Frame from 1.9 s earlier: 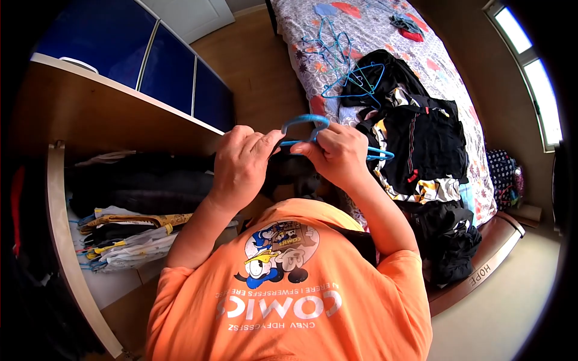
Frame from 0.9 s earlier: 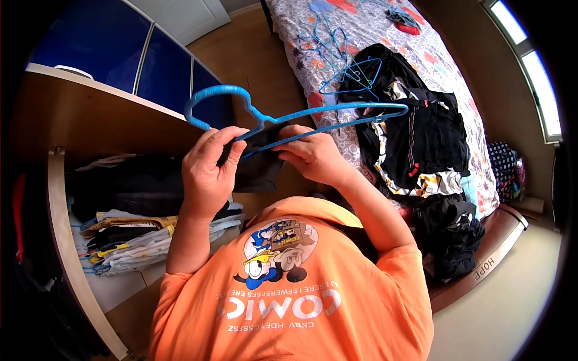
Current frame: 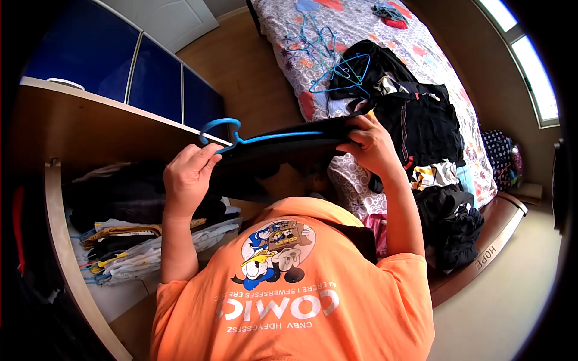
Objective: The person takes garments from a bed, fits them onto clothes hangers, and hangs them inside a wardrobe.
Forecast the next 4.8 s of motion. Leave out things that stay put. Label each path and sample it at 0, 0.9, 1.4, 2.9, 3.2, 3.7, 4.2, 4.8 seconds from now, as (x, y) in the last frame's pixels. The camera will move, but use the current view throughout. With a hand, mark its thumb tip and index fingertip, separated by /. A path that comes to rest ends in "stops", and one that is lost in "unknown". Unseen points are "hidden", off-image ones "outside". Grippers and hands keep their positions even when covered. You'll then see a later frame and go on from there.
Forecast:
blue plastic hanger: (242, 142) (249, 136) (278, 131) (274, 134) (245, 127) (200, 142) (180, 159) (160, 175)
plain black garment: (280, 158) (262, 154) (263, 153) (267, 152) (263, 147) (243, 157) (231, 170) (198, 188)
left hand: (218, 155)/(217, 145) (190, 156)/(195, 140) (175, 156)/(178, 171) (214, 158)/(200, 144) (188, 156)/(175, 150) (162, 170)/(151, 165) (156, 186)/(146, 180) (142, 203)/(133, 201)
right hand: (343, 147)/(353, 141) (327, 141)/(343, 130) (344, 138)/(359, 129) (322, 135)/(330, 121) (347, 121)/(349, 117) (331, 147)/(330, 128) (334, 150)/(330, 140) (299, 147)/(303, 142)

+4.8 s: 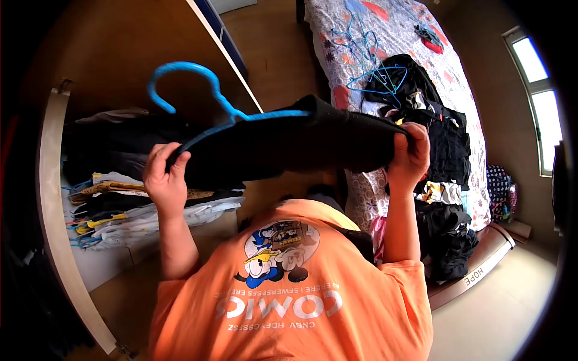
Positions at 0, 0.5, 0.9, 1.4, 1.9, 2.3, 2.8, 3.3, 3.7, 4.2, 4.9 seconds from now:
blue plastic hanger: (238, 117) (268, 142) (280, 135) (303, 114) (267, 131) (232, 170) (143, 265) (104, 266) (86, 260) hidden hidden
plain black garment: (289, 144) (277, 151) (290, 153) (304, 146) (289, 145) (270, 164) (213, 220) (173, 235) (121, 247) (139, 242) (156, 230)
left hand: (190, 150)/(177, 144) (196, 168)/(180, 161) (211, 166)/(203, 155) (236, 159)/(228, 149) (214, 179)/(196, 173) (187, 228)/(178, 226) (140, 281)/(129, 288) (127, 261)/(123, 258) (132, 262)/(127, 259) (92, 265)/(94, 257) (106, 235)/(102, 241)
right hand: (395, 133)/(403, 129) (338, 140)/(347, 113) (352, 124)/(361, 115) (381, 96)/(390, 90) (363, 107)/(367, 96) (327, 119)/(328, 114) (203, 235)/(206, 235) (130, 255)/(137, 254) (100, 259)/(107, 257) (92, 253)/(99, 250) (159, 222)/(162, 221)

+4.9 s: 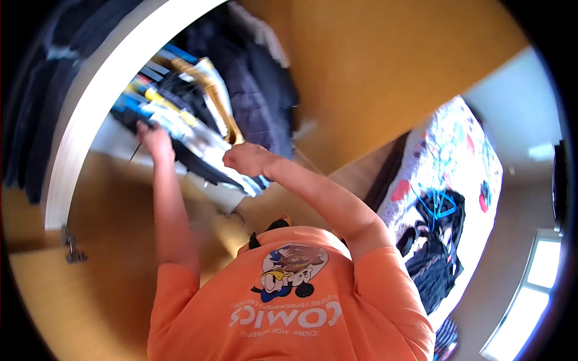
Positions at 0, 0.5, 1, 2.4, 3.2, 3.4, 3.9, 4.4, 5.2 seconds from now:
plain black garment: (185, 155) (203, 169) stops
green plastic hanger: hidden hidden (470, 211) (481, 219) (441, 278) (440, 279) (475, 274) (509, 303) (507, 339)
black garment with red stripes: (435, 266) (435, 266) (435, 266) (435, 266) (435, 266) (433, 278) (439, 264) (441, 279) (440, 291)
left hand: (156, 120)/(143, 119) (333, 184)/(337, 171) (389, 243)/(393, 234) (389, 257)/(391, 249) (392, 260)/(394, 253) (391, 259)/(393, 252) (409, 257)/(412, 251) (435, 273)/(448, 268) (472, 272)/(474, 272)
right hand: (228, 163)/(228, 165) (365, 202)/(360, 200) (391, 258)/(388, 260) (443, 224)/(440, 226) (409, 276)/(409, 281) (409, 279)/(409, 279) (437, 264)/(434, 267) (461, 293)/(456, 297) (467, 332)/(463, 329)

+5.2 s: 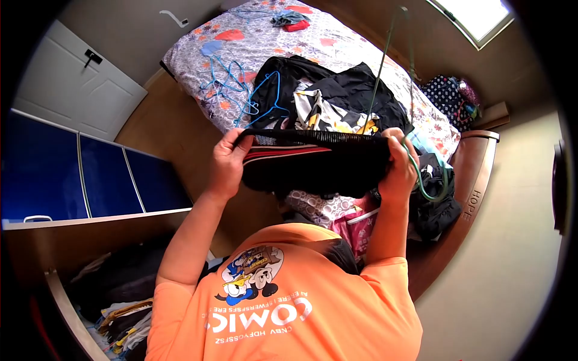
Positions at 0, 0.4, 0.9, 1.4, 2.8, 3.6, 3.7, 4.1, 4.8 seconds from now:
green plastic hanger: (406, 113) (408, 142) (353, 123) (278, 140) (181, 160) (181, 193) (188, 198) (172, 203) (205, 170)
black garment with red stripes: (316, 162) (300, 177) (255, 186) (213, 195) (196, 213) (206, 206) (209, 204) (212, 215) (212, 213)
left hand: (257, 143)/(258, 137) (200, 159)/(203, 147) (169, 180)/(172, 172) (133, 190)/(146, 184) (155, 192)/(144, 197) (150, 223)/(146, 214) (158, 224)/(154, 215) (159, 226)/(154, 217) (139, 227)/(131, 224)
right hand: (396, 141)/(387, 148) (395, 146)/(387, 157) (340, 130)/(339, 139) (287, 154)/(294, 159) (208, 208)/(212, 198) (265, 181)/(268, 170) (260, 181)/(261, 171) (221, 190)/(214, 166) (270, 156)/(276, 154)

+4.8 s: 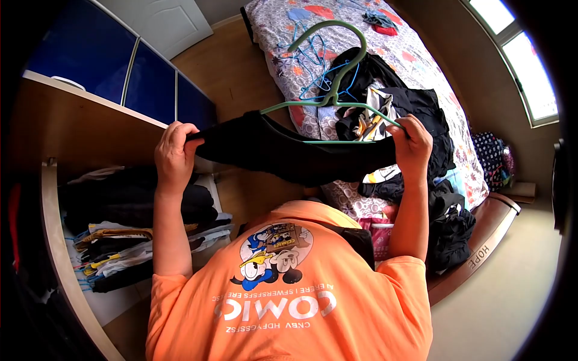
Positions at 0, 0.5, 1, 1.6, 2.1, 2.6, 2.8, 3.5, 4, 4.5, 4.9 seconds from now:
green plastic hanger: (330, 105) (350, 91) (298, 108) (308, 117) (258, 91) (293, 104) (294, 108) (242, 81) (183, 43) (214, 45) (219, 50)
black garment with red stripes: (289, 155) (275, 139) (295, 155) (287, 161) (279, 151) (286, 153) (283, 157) (266, 144) (255, 114) (256, 108) (231, 100)
left hand: (204, 134)/(196, 128) (169, 123)/(164, 122) (215, 126)/(212, 120) (217, 137)/(219, 128) (185, 132)/(184, 123) (205, 135)/(204, 124) (206, 138)/(203, 127) (170, 140)/(169, 132) (137, 134)/(141, 124) (220, 127)/(219, 115) (279, 126)/(269, 105)
right hand: (388, 124)/(394, 125) (401, 122)/(405, 123) (376, 128)/(380, 123) (350, 119)/(344, 105) (384, 110)/(386, 97) (355, 113)/(361, 106) (354, 118)/(359, 109) (370, 84)/(372, 72) (353, 45)/(362, 34) (238, 185)/(242, 162) (284, 147)/(287, 135)

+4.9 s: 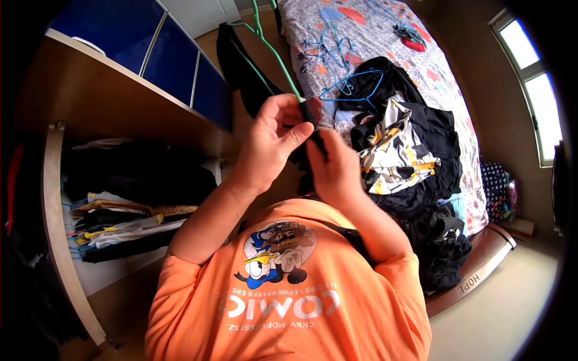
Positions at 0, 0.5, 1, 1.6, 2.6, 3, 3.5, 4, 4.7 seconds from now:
green plastic hanger: (258, 36) (301, 38) (269, 6) (241, 13) (216, 89) (186, 158) (156, 237) (144, 298) (94, 283)
black garment with red stripes: (262, 90) (302, 134) (295, 119) (279, 119) (241, 152) (218, 174) (182, 255) (166, 298) (144, 287)
left hand: (309, 126)/(301, 103) (186, 78)/(175, 62) (165, 89)/(160, 81) (149, 111)/(144, 108) (159, 165)/(151, 161) (169, 209)/(165, 207) (170, 289)/(173, 285) (177, 324)/(179, 320) (111, 286)/(113, 282)
right hand: (308, 148)/(313, 136) (416, 130)/(411, 117) (409, 57)/(415, 50) (383, 40)/(391, 33) (304, 75)/(308, 67) (244, 106)/(253, 95) (165, 189)/(163, 181) (131, 264)/(121, 262) (156, 223)/(149, 220)

